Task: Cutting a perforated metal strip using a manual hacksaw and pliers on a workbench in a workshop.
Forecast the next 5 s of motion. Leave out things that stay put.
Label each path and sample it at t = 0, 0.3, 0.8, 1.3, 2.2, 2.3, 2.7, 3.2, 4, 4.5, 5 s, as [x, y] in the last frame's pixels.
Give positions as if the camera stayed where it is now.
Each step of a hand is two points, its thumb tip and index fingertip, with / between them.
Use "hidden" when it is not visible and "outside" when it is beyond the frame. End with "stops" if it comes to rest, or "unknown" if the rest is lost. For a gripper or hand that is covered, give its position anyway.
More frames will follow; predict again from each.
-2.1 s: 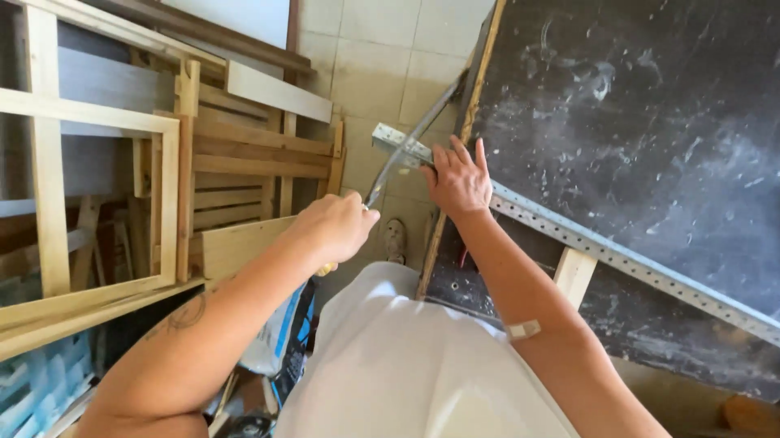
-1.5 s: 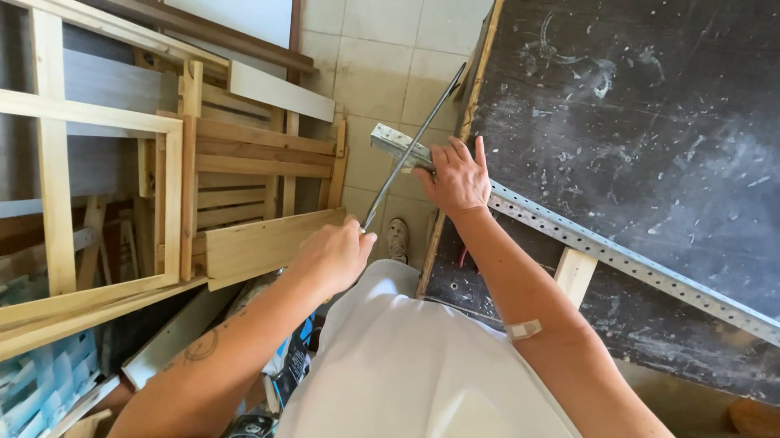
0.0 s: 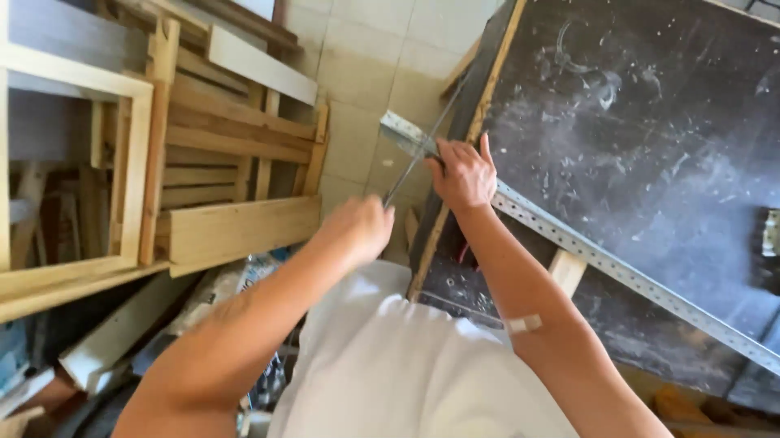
hacksaw with wooden handle: [418, 153] [412, 148] [420, 142] [407, 156] [412, 160] [416, 165] [408, 123] [409, 116] [421, 130] [433, 115] [438, 119]
perforated metal strip: [573, 240] [571, 238] [566, 237] [577, 250] [600, 257] [599, 257] [602, 244] [587, 244] [587, 238] [588, 236] [595, 236]
left hand: [389, 206]/[372, 214] [389, 213]/[370, 221] [394, 200]/[378, 208] [382, 210]/[368, 216] [393, 229]/[378, 219] [399, 224]/[383, 216] [405, 198]/[389, 202] [390, 211]/[376, 208] [396, 210]/[382, 206] [401, 187]/[388, 189] [409, 188]/[398, 197]
right hand: [427, 157]/[438, 138] [427, 157]/[436, 139] [423, 153]/[435, 136] [424, 155]/[437, 136] [439, 154]/[450, 147] [435, 156]/[447, 138] [441, 144]/[449, 130] [445, 158]/[445, 149] [447, 154]/[449, 146] [453, 155]/[450, 147] [456, 155]/[454, 151]

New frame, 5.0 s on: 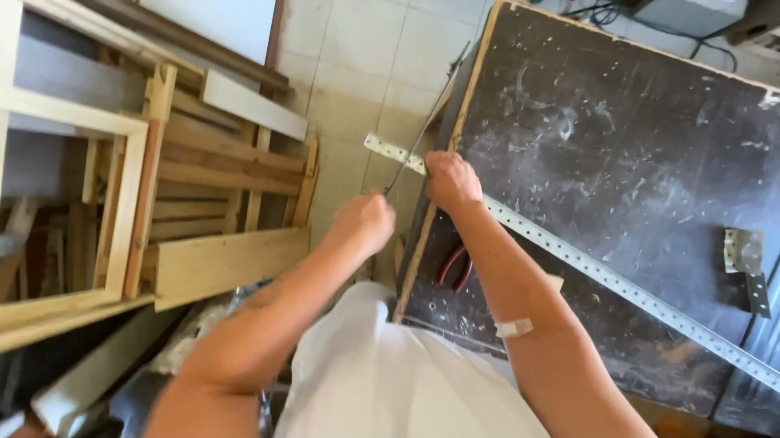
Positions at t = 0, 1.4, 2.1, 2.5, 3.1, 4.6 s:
left hand: [388, 207]/[379, 216] [380, 211]/[366, 213] [383, 212]/[369, 210] [382, 208]/[370, 208] [383, 206]/[372, 197] [392, 201]/[382, 199]

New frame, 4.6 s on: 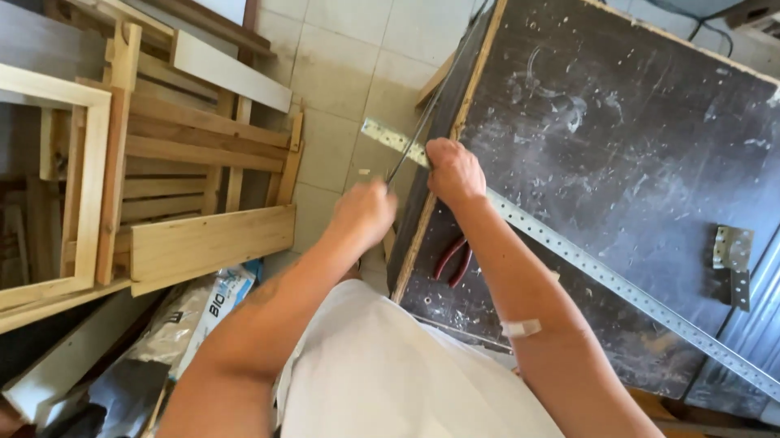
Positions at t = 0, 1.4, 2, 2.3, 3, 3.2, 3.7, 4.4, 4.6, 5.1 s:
hacksaw with wooden handle: [422, 124] [416, 136] [409, 142] [417, 128] [416, 128] [420, 125] [419, 119] [423, 124] [421, 124] [421, 108]
perforated metal strip: [567, 251] [569, 255] [567, 251] [568, 251] [570, 254] [569, 256] [572, 252] [574, 265] [569, 254] [571, 257]
left hand: [391, 199]/[379, 195] [384, 211]/[372, 207] [374, 211]/[362, 207] [385, 200]/[373, 196] [381, 198]/[369, 205] [386, 196]/[375, 194] [385, 196]/[375, 197] [394, 187]/[381, 187] [381, 199]/[370, 195] [392, 182]/[383, 181]

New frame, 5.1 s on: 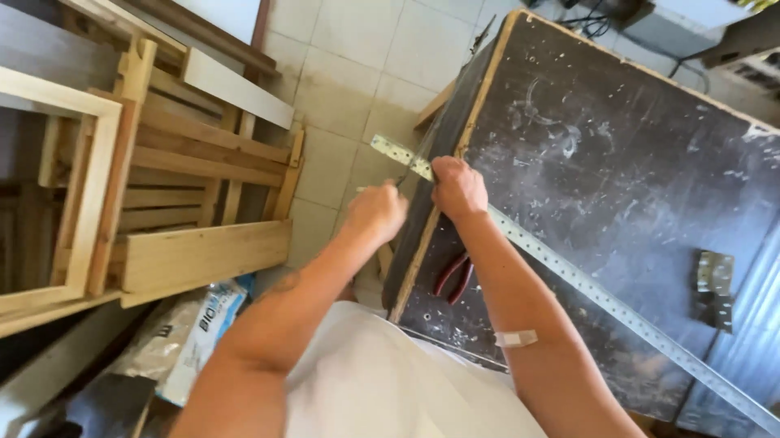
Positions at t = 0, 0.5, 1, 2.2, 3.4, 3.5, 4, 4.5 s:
hacksaw with wooden handle: [431, 128] [331, 132] [553, 113] [532, 141] [532, 141] [532, 141] [542, 147] [541, 150]
perforated metal strip: [570, 274] [566, 277] [557, 273] [527, 248] [526, 241] [526, 242] [537, 255] [547, 258]
left hand: [400, 197]/[390, 196] [329, 238]/[312, 262] [436, 112]/[422, 118] [405, 180]/[392, 167] [391, 158]/[389, 154] [390, 160]/[386, 155] [449, 134]/[463, 124] [451, 167]/[452, 158]
right hand: [441, 185]/[437, 178] [437, 191]/[437, 179] [432, 197]/[433, 180] [406, 186]/[427, 180] [409, 189]/[432, 180] [408, 189]/[433, 180] [410, 185]/[433, 178] [422, 183]/[432, 164]

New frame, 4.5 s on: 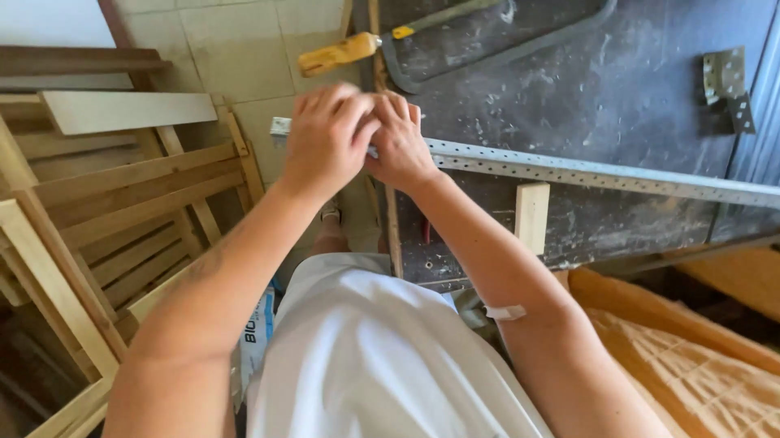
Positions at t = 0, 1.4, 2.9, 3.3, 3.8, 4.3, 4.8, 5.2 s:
perforated metal strip: [524, 165] [516, 187] [533, 191] [530, 181] [528, 176] [527, 174] stops
red-handled pliers: [425, 229] [327, 227] [315, 193] [319, 186] [316, 187] [321, 179] stops
left hand: [373, 118]/[368, 108] [338, 240]/[348, 243] [329, 208]/[329, 229] [333, 196]/[326, 221] [333, 196]/[323, 225] [338, 194]/[329, 220] [338, 187]/[320, 191] [329, 190]/[323, 201]
right hand: [355, 143]/[356, 116] [360, 165]/[370, 136] [373, 149]/[356, 126] [373, 149]/[358, 124] [371, 149]/[356, 123] [372, 149]/[357, 123] [357, 152]/[358, 126] [351, 151]/[356, 125]

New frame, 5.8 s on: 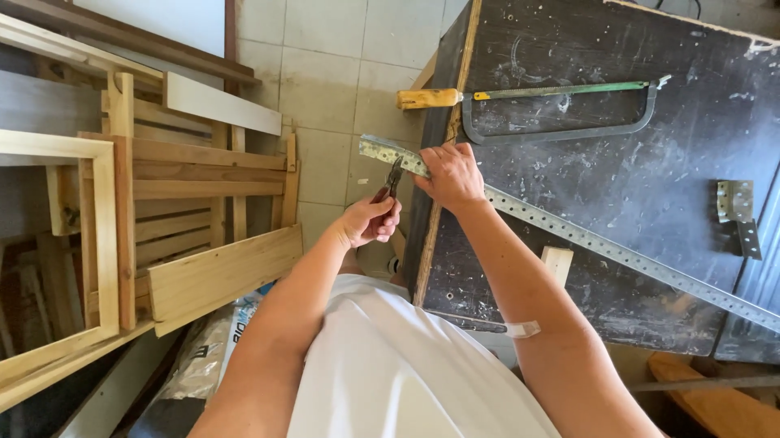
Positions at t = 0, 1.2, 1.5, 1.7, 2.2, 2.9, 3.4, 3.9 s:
red-handled pliers: [390, 185] [381, 190] [383, 192] [384, 190] [386, 189] [334, 207] [383, 166] [534, 176]
left hand: [395, 196]/[395, 214] [386, 206]/[377, 218] [388, 209]/[378, 217] [388, 211]/[377, 218] [382, 207]/[373, 210] [344, 226]/[339, 230] [377, 190]/[367, 185] [522, 178]/[521, 168]
right hand: [414, 175]/[425, 160] [416, 181]/[423, 159] [417, 180]/[423, 159] [418, 180]/[423, 160] [416, 182]/[424, 160] [411, 181]/[419, 162] [411, 187]/[422, 169] [414, 184]/[419, 176]

